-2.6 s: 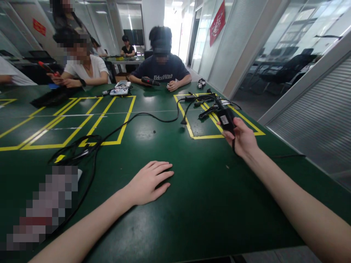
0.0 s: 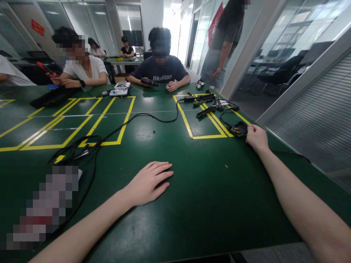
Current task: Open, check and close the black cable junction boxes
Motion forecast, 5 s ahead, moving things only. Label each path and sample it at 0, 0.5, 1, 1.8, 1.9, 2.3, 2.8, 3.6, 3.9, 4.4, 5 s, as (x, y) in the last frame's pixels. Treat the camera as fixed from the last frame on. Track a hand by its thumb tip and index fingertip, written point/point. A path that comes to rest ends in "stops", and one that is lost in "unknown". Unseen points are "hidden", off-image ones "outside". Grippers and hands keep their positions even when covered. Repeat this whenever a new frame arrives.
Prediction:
black junction box with power cable: (239, 131) (241, 130) (238, 132) (179, 179) (179, 178) (177, 174) (174, 170) (173, 169) (173, 169) (172, 169) (175, 179)
black junction box cover: (241, 126) hidden hidden (173, 167) (173, 165) (173, 160) (171, 155) stops
left hand: (168, 183)/(174, 175) (168, 183)/(174, 175) (168, 183)/(174, 175) (172, 187)/(175, 173) (171, 186)/(174, 169) (167, 176)/(171, 171) (163, 169)/(165, 168) (161, 168)/(162, 166) (161, 169)/(163, 160) (161, 167)/(163, 156) (161, 178)/(161, 179)
right hand: (247, 124)/(244, 126) (235, 130)/(247, 119) (231, 133)/(235, 132) (177, 186)/(174, 176) (178, 185)/(173, 174) (177, 184)/(171, 169) (176, 173)/(174, 164) (186, 174)/(181, 158) (184, 178)/(180, 159) (182, 173)/(179, 157) (189, 173)/(192, 175)

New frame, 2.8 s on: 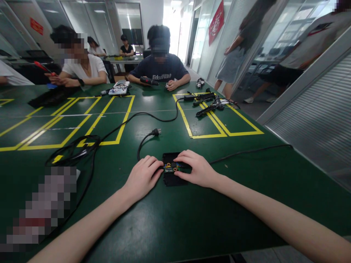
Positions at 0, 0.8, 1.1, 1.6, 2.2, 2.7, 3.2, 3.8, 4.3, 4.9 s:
black junction box with power cable: (173, 169) (172, 169) (172, 169) (171, 169) (174, 179) (171, 169) (172, 169) (172, 168) stops
left hand: (162, 169)/(164, 167) (160, 168)/(161, 166) (160, 168)/(162, 160) (160, 167)/(162, 155) (160, 178)/(160, 179) (159, 168)/(159, 168) (160, 169)/(163, 167) (158, 170)/(164, 168) (156, 167)/(163, 164) (162, 171)/(165, 159)
right hand: (175, 173)/(173, 164) (185, 174)/(181, 158) (183, 178)/(179, 159) (181, 173)/(179, 156) (188, 174)/(192, 175) (185, 168)/(180, 165) (185, 168)/(180, 164) (181, 172)/(180, 166) (182, 165)/(179, 166) (181, 158)/(173, 158)

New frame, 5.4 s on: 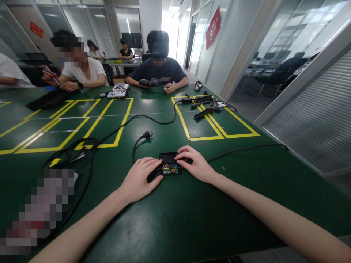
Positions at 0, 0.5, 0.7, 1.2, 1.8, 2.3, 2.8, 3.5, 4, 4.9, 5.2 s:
black junction box cover: (168, 158) (169, 157) (169, 157) (170, 159) (169, 164) (167, 167) (168, 168) (170, 170) (171, 171) (170, 174) (171, 174)
left hand: (161, 176)/(165, 161) (157, 175)/(160, 157) (158, 175)/(160, 155) (158, 174)/(162, 158) (157, 175)/(159, 167) (157, 176)/(160, 167) (160, 177)/(165, 166) (159, 179)/(164, 169) (165, 180)/(168, 168) (168, 181)/(167, 172) (169, 180)/(168, 172)
right hand: (178, 161)/(175, 162) (179, 161)/(173, 152) (179, 161)/(173, 153) (180, 157)/(174, 155) (179, 166)/(174, 163) (180, 172)/(174, 171) (180, 174)/(174, 172) (181, 179)/(168, 169) (177, 180)/(167, 166) (171, 182)/(168, 172) (171, 182)/(169, 171)

